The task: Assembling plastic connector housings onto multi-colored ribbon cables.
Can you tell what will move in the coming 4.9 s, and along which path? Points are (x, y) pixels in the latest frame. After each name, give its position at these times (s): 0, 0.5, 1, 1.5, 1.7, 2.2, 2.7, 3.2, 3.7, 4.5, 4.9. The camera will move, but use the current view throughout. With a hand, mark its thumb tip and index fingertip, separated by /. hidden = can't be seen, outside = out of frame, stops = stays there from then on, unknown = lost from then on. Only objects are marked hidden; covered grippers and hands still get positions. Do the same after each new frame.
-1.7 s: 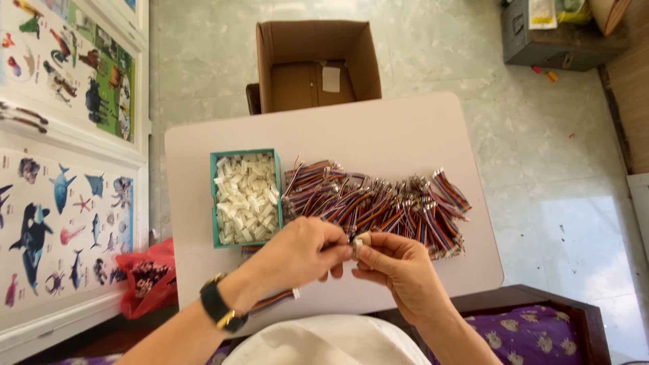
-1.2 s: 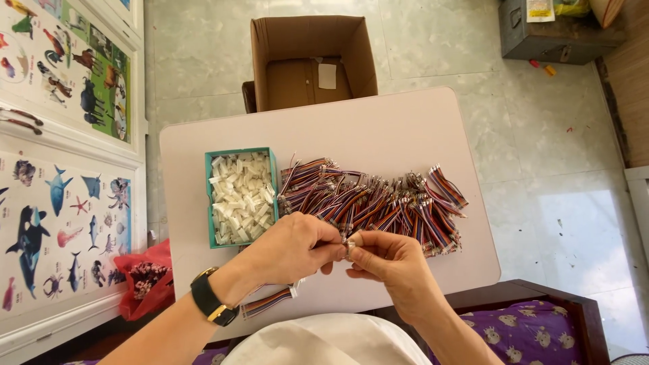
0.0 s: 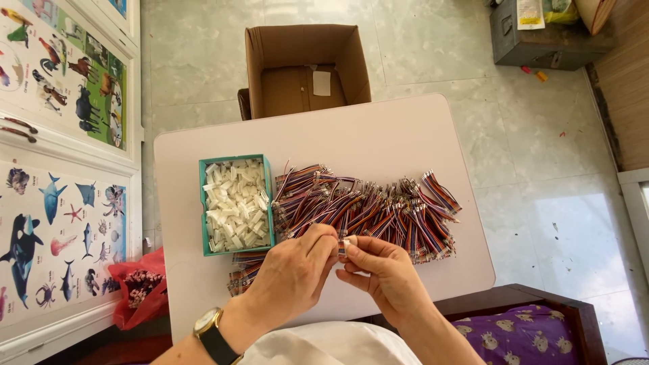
multi-colored ribbon cable: (341, 250) (284, 297) hidden hidden hidden hidden hidden hidden hidden hidden hidden
white plastic connector housing: (347, 246) (296, 289) hidden hidden hidden hidden hidden hidden hidden hidden hidden
multi-colored ribbon cable: (441, 193) (441, 193) (441, 193) (441, 193) (441, 193) (441, 193) (430, 200) (356, 221) (346, 217) (320, 265) (312, 274)
left hand: (333, 256)/(331, 250) (292, 281)/(291, 274) (231, 269)/(228, 264) (220, 249)/(216, 245) (230, 218)/(228, 190) (283, 225)/(279, 200) (304, 234)/(300, 215) (354, 238)/(344, 261) (346, 237)/(351, 237) (343, 242)/(351, 252) (339, 253)/(348, 264)
right hand: (352, 249)/(346, 243) (359, 211)/(356, 203) (230, 220)/(230, 207) (221, 216)/(236, 219) (239, 186)/(238, 202) (319, 186)/(306, 204) (435, 217)/(444, 222) (384, 235)/(381, 242) (360, 246)/(347, 250) (356, 223)/(347, 229) (349, 237)/(338, 241)

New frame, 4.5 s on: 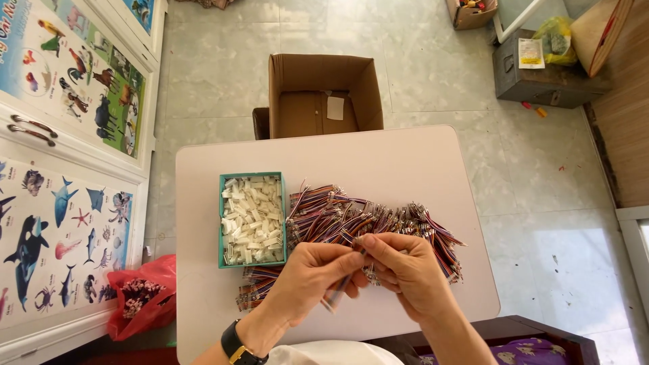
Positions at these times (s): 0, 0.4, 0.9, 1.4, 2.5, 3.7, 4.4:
multi-colored ribbon cable: (343, 281) (332, 289) (338, 289) (346, 278) (315, 297) (314, 295) (347, 274)
white plastic connector housing: hidden hidden (362, 266) (360, 269) (360, 279) (357, 278) (353, 275)
handful of white connector housings: hidden hidden (390, 297) (395, 300) (394, 297) (390, 275) (385, 277)
left hand: (359, 258)/(366, 269) (353, 269)/(362, 280) (355, 282)/(363, 286) (360, 286)/(366, 290) (347, 291)/(346, 304) (346, 287)/(345, 295) (345, 281)/(342, 296)
right hand: (371, 240)/(361, 245) (363, 253)/(351, 256) (369, 274)/(357, 259) (366, 274)/(356, 268) (368, 278)/(359, 270) (366, 280)/(361, 271) (356, 280)/(353, 271)

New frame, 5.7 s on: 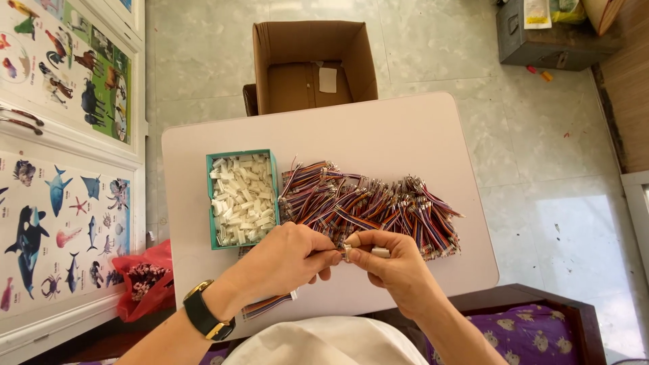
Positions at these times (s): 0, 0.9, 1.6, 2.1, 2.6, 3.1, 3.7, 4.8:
multi-colored ribbon cable: hidden (432, 205) (432, 205) (415, 221) (363, 240) (374, 227) (356, 231) (354, 266)
left hand: (337, 260)/(332, 274) (300, 270)/(302, 256) (360, 264)/(367, 261) (388, 254)/(394, 258) (349, 215)/(362, 223) (366, 231)/(378, 244) (359, 221)/(371, 208) (369, 252)/(376, 256)
right hand: (352, 255)/(348, 248) (447, 221)/(447, 209) (449, 213)/(450, 195) (436, 241)/(435, 247) (380, 255)/(377, 271) (386, 250)/(376, 259) (357, 272)/(359, 283) (373, 221)/(359, 230)

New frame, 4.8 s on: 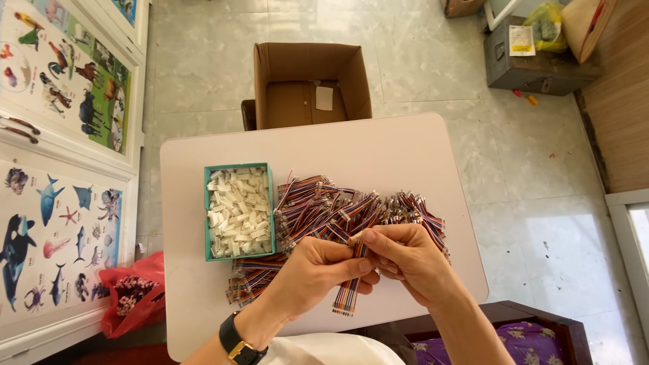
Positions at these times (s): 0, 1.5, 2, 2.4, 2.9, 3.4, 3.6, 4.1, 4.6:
multi-colored ribbon cable: (351, 278) (343, 280) (339, 283) (340, 284) (340, 286) (337, 280) (340, 282) (341, 280) (319, 260)
handful of white connector housings: hidden (402, 273) (408, 270) (409, 268) (410, 270) (403, 272) (399, 271) (391, 270) (384, 269)
left hand: (367, 264)/(373, 268) (363, 274)/(361, 284) (361, 277)/(360, 284) (361, 279)/(360, 286) (362, 282)/(346, 297) (358, 273)/(360, 279) (359, 275)/(357, 284) (359, 265)/(366, 273) (336, 251)/(346, 251)
right hand: (370, 234)/(356, 242) (375, 240)/(388, 260) (375, 245)/(374, 262) (376, 249)/(382, 261) (377, 254)/(383, 266) (376, 243)/(377, 266) (363, 247)/(355, 254) (359, 238)/(349, 244) (372, 246)/(357, 229)

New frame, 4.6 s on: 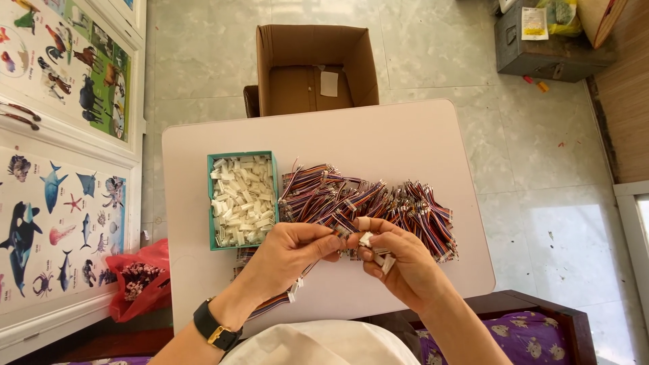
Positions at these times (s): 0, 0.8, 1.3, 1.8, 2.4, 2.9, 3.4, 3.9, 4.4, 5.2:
multi-colored ribbon cable: (319, 253) (325, 269) (311, 277) (309, 274) (307, 273) (307, 272) (306, 271) (306, 272) (309, 271) (336, 249)
white plastic connector housing: (366, 239) (357, 253) (359, 259) (357, 256) (358, 255) (358, 252) (357, 251) (357, 254) (355, 252) (346, 248)
handful of white connector housings: (385, 263) (382, 271) (395, 274) (394, 273) (393, 272) (395, 270) (393, 271) (393, 272) (391, 273) (372, 253)
left hand: (337, 244)/(347, 244) (351, 266)/(356, 274) (344, 269)/(345, 279) (344, 265)/(345, 275) (344, 265)/(345, 275) (342, 262)/(346, 271) (345, 259)/(342, 272) (345, 263)/(343, 274) (349, 261)/(349, 270) (337, 259)/(333, 275)
right hand: (373, 240)/(358, 222) (357, 239)/(352, 245) (368, 255)/(357, 251) (368, 254)/(355, 247) (369, 254)/(357, 245) (369, 250)/(361, 243) (366, 248)/(358, 241) (366, 253)/(358, 246) (364, 250)/(357, 244) (347, 257)/(345, 250)

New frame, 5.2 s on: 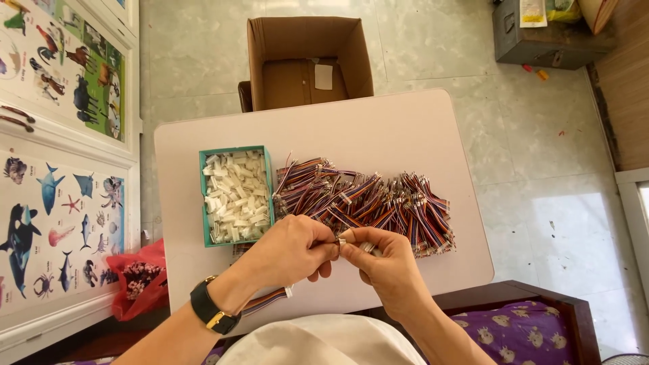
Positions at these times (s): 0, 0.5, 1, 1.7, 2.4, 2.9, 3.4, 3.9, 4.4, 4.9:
multi-colored ribbon cable: (345, 217) (346, 220) (362, 189) (339, 247) (333, 254) (321, 266) (321, 268) (348, 268) (306, 276) (308, 274)
white plastic connector housing: hidden hidden hidden hidden hidden (361, 242) (355, 247) (367, 265) (359, 257) (360, 255)
handful of white connector housings: (369, 247) (392, 256) hidden hidden hidden (391, 263) (388, 273) (391, 272) (399, 272) (397, 271)
left hand: (333, 253)/(329, 270) (313, 230)/(309, 233) (353, 213)/(345, 209) (361, 230)/(369, 237) (353, 235)/(363, 241) (351, 256)/(355, 269) (347, 259)/(350, 270) (358, 279)/(360, 286) (346, 269)/(345, 279) (347, 267)/(346, 280)
right hand: (344, 251)/(342, 244) (378, 223)/(366, 231) (360, 218)/(351, 223) (381, 210)/(364, 218) (367, 214)/(353, 229) (367, 231)/(361, 228) (360, 253)/(349, 237) (362, 257)/(347, 244) (370, 258)/(357, 247) (369, 254)/(358, 245)

